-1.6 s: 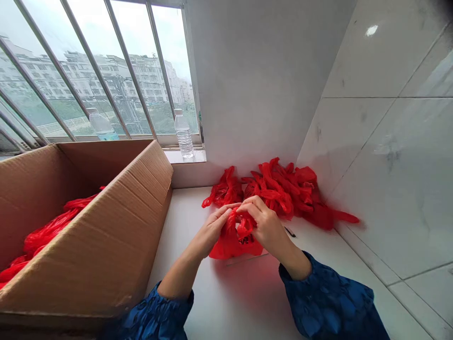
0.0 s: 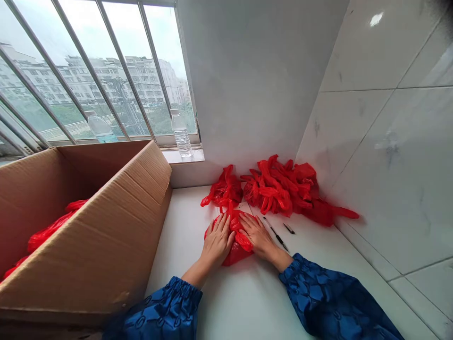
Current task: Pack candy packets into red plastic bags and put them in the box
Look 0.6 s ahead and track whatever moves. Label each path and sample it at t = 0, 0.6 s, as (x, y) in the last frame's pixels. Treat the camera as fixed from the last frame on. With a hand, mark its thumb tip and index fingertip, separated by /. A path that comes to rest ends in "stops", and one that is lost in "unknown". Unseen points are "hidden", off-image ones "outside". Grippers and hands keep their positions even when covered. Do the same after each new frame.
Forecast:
left hand: (234, 232)/(232, 216) (233, 233)/(233, 226)

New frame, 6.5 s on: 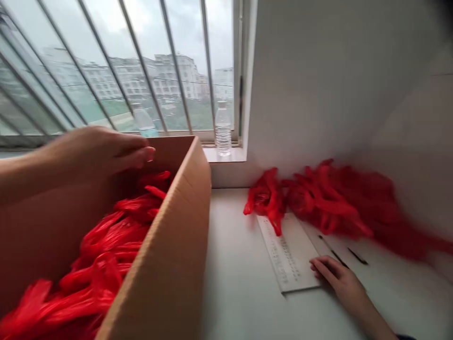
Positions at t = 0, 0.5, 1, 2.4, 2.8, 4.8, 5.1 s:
red plastic bag of candy: (270, 197) (270, 197) (284, 194) (281, 245) (286, 229) (342, 257) (320, 246)
right hand: (317, 262)/(313, 266) (288, 207)/(286, 202) (301, 200)/(295, 193) (298, 233)/(296, 230) (330, 223)/(328, 225) (337, 292)/(313, 242) (338, 270)/(328, 251)

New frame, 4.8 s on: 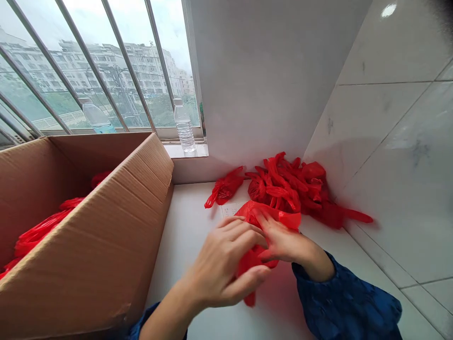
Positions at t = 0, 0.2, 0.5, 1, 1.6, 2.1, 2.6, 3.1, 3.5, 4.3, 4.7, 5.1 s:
red plastic bag of candy: (263, 231) (259, 227) (250, 233) (252, 234) (248, 243) (248, 243) (249, 237) (249, 240) (247, 243) (247, 248) stops
small dark brown candy packet: hidden hidden (242, 238) (241, 241) (244, 227) (245, 227) (244, 223) (244, 223) hidden hidden hidden hidden
square red candy packet with gold print: hidden hidden hidden hidden (246, 242) (246, 242) (246, 242) (244, 242) (243, 236) (250, 226) stops
left hand: (263, 260)/(262, 256) (249, 233)/(241, 245) (231, 251)/(223, 242) (228, 258)/(227, 230) (233, 220)/(230, 233) (233, 220)/(227, 236) (234, 231)/(233, 233) (236, 237)/(238, 241) (235, 228)/(234, 230) (229, 210)/(224, 229) stops
right hand: (260, 260)/(251, 224) (267, 244)/(264, 231) (272, 246)/(269, 236) (244, 241)/(237, 230) (249, 216)/(248, 223) (251, 216)/(247, 224) (263, 218)/(259, 221) (253, 243)/(245, 227) (249, 230)/(244, 225) (261, 204)/(260, 216) (263, 202)/(260, 216) (264, 200)/(263, 214)

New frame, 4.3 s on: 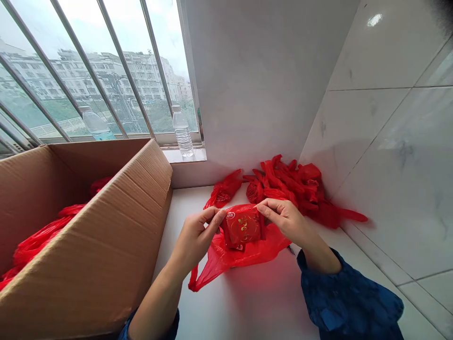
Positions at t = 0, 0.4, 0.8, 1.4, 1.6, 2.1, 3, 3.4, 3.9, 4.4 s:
square red candy packet with gold print: (243, 227) (242, 227) (244, 225) (241, 213) (240, 213) (241, 212) (241, 211) (240, 213) (230, 215) (246, 245)
left hand: (226, 213)/(222, 232) (224, 212)/(222, 231) (224, 211)/(221, 229) (226, 213)/(224, 229) (226, 213)/(226, 228) (228, 214)/(225, 233) (229, 219)/(225, 240) (229, 217)/(225, 237) (229, 216)/(228, 234) (227, 238)/(224, 243)
right hand: (258, 206)/(257, 219) (259, 204)/(257, 218) (260, 203)/(260, 216) (261, 200)/(250, 204) (257, 206)/(255, 207) (259, 205)/(256, 205) (261, 203)/(259, 201) (262, 203)/(258, 199) (249, 212)/(244, 200) (259, 239)/(242, 228)

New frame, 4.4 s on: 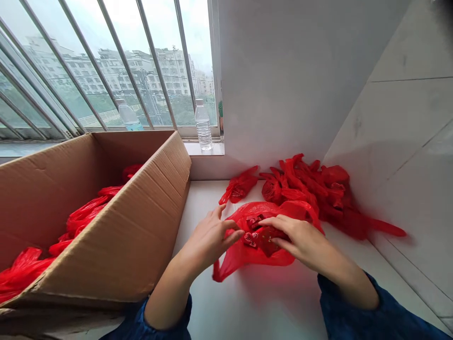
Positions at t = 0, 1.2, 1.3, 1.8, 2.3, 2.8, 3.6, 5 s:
red plastic bag of candy: (260, 238) (278, 226) (280, 226) (264, 223) (261, 231) (266, 230) (257, 231) (256, 223)
left hand: (243, 231)/(239, 236) (227, 198)/(222, 175) (227, 184)/(217, 162) (224, 188)/(220, 169) (270, 219)/(275, 202) (270, 211)/(270, 216) (258, 198)/(266, 199) (236, 185)/(237, 172)
right hand: (275, 236)/(258, 224) (326, 191)/(325, 197) (330, 184)/(329, 188) (313, 187)/(308, 178) (268, 206)/(256, 197) (281, 191)/(272, 189) (275, 211)/(261, 207) (289, 204)/(292, 206)

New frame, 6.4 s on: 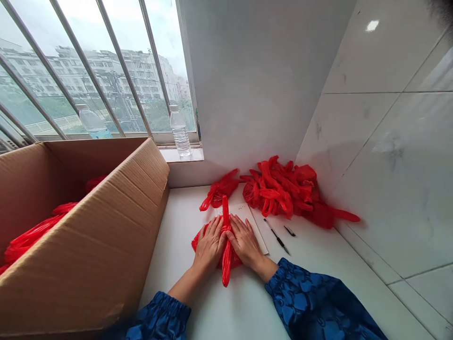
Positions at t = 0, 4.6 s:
left hand: (225, 232)/(224, 219) (209, 310)/(222, 317)
right hand: (228, 232)/(227, 218) (219, 206)/(217, 196)

